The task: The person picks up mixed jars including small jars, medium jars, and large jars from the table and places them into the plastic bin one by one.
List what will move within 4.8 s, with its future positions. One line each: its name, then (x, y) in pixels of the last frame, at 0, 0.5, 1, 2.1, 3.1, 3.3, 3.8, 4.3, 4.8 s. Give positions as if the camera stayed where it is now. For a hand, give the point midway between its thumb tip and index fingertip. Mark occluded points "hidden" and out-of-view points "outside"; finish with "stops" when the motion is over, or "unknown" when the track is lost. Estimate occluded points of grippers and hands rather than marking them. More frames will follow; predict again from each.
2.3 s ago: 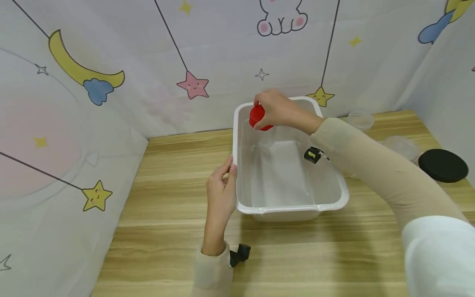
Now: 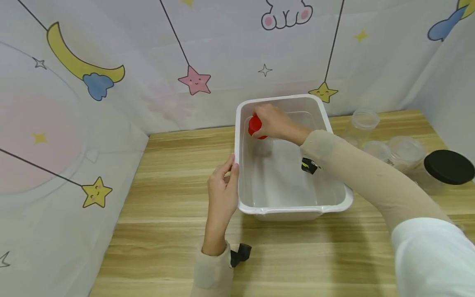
right hand: (249, 127) (249, 129) (249, 129) (253, 129) (259, 114) (262, 109) (273, 96) (293, 89) (312, 86)

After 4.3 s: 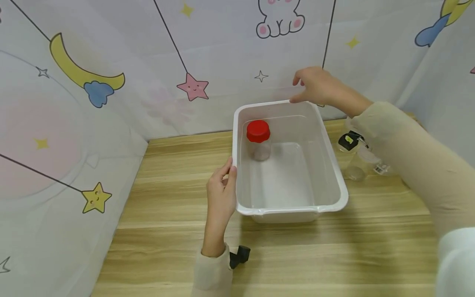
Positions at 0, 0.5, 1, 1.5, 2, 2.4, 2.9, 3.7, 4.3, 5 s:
right hand: (288, 94) (306, 91) (323, 92) (333, 96) (337, 103) (342, 110) (343, 116) (343, 122) (345, 122) (346, 119)

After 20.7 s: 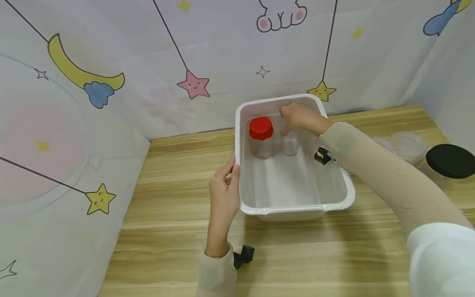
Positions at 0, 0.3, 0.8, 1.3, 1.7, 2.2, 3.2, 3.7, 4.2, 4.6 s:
right hand: (278, 127) (278, 127) (278, 127) (279, 123) (279, 120) (283, 112) (303, 99) (316, 99) (324, 103) (332, 108)

